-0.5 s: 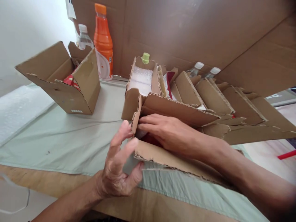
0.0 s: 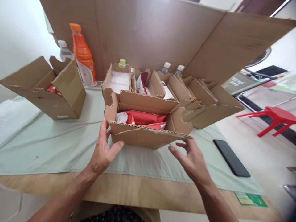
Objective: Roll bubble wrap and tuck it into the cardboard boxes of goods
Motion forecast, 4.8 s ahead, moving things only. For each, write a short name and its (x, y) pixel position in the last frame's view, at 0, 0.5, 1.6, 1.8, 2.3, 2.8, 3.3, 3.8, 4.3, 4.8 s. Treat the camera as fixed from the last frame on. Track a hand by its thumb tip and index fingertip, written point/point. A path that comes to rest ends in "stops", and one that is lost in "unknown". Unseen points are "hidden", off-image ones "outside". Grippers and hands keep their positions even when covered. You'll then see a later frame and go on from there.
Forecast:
bubble wrap piece: (122, 117) (134, 156) (116, 138) (117, 137) (118, 136) (45, 159) (64, 152) (74, 136) hidden hidden
cardboard box with red snack bags: (146, 123) (176, 170) (148, 142) (149, 140) (148, 140) (68, 138) (59, 131) (74, 118) (86, 92) (89, 90)
right hand: (171, 144)/(176, 131) (191, 196)/(193, 207) (162, 174)/(166, 166) (162, 174)/(166, 166) (155, 171)/(160, 160) (107, 138)/(108, 120) (100, 127)/(98, 110) (107, 126)/(108, 116) (109, 124)/(109, 118) (109, 125)/(108, 118)

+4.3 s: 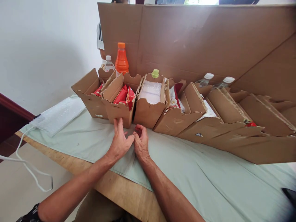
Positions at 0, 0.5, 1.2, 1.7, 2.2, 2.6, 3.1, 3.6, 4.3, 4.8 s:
cardboard box with assorted snack bags: (93, 94) (93, 94) (90, 92) (83, 162) (120, 166) (166, 138) (167, 140) stops
bubble wrap piece: hidden hidden hidden hidden hidden hidden (61, 112) (65, 108) (63, 109) (68, 117)
left hand: (133, 135)/(122, 118) (133, 134)/(126, 118) (90, 150)/(85, 137) (54, 163)/(50, 145) (81, 171)/(89, 153) (133, 144)/(132, 128) (82, 126)/(81, 118) (66, 114)/(64, 111) (59, 113)/(60, 109) (55, 126)/(56, 126)
right hand: (135, 132)/(136, 126) (135, 133)/(134, 126) (98, 101)/(95, 99) (149, 155)/(143, 147) (142, 193)/(151, 165) (170, 162)/(177, 154) (168, 162)/(173, 158) (167, 161)/(174, 158) (168, 161)/(173, 157) (177, 167)/(183, 158)

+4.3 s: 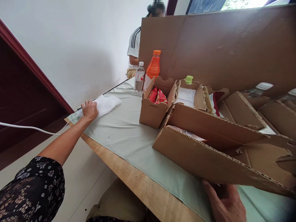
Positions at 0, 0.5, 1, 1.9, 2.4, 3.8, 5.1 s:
bubble wrap piece: (99, 106) (109, 113) outside (213, 219) (210, 218) outside outside
left hand: (96, 109)/(96, 105) (98, 119)/(98, 119) outside (178, 211)/(188, 207) (177, 194)/(182, 189) outside outside
right hand: (203, 177)/(209, 174) (217, 187)/(224, 179) outside outside/(205, 208) outside outside outside

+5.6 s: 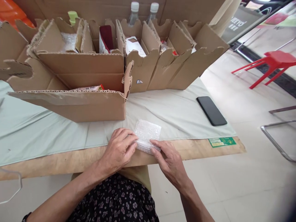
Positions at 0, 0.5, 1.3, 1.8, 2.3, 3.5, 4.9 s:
cardboard box with assorted snack bags: (81, 91) (81, 91) (81, 91) (77, 88) (59, 79) (88, 118) (73, 137)
bubble wrap piece: (147, 137) (149, 132) (155, 135) (111, 67) (103, 83) (110, 104) (89, 123)
left hand: (134, 140)/(139, 140) (138, 134)/(137, 126) (102, 137)/(87, 114) (58, 114)/(57, 110) (53, 119)/outside (61, 151)/(47, 134) (33, 151)/(32, 137)
right hand: (154, 148)/(149, 142) (156, 144)/(152, 137) (162, 140)/(160, 135) (110, 67)/(118, 74) (119, 71)/(116, 73) (124, 140)/(126, 128) (107, 163)/(107, 150)

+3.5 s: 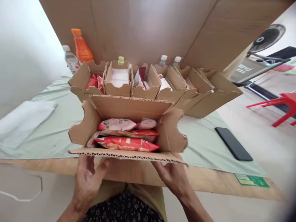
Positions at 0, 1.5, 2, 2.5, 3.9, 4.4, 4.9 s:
cardboard box with assorted snack bags: (129, 133) (100, 146) (80, 151) (48, 97) (61, 84) (61, 84) (83, 67)
bubble wrap piece: (147, 124) (124, 136) (110, 140) (71, 101) hidden hidden hidden
left hand: (107, 156)/(97, 139) (77, 152)/(75, 139) (59, 143)/(63, 132) (33, 102)/(45, 100) (66, 110)/(65, 102) (68, 110)/(64, 102) (69, 110)/(65, 105)
right hand: (155, 157)/(154, 147) (134, 178)/(134, 164) unknown

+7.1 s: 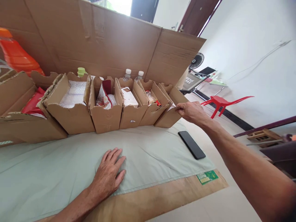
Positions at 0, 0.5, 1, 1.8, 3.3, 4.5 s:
cardboard box with white carton: (172, 106) (169, 133) (150, 140) (151, 141) (158, 149) (158, 149)
bubble wrap roll: hidden hidden (129, 135) (131, 139) (84, 199) (95, 181)
left hand: (120, 168)/(125, 159) (119, 164)/(121, 150) (124, 169)/(118, 143) (122, 162)/(121, 143) (84, 184)/(89, 163) (98, 177)/(96, 170)
right hand: (181, 110)/(175, 112) (164, 129)/(169, 133) (147, 128)/(142, 131) (129, 130)/(129, 132) (146, 189)/(140, 182) (152, 167)/(152, 153)

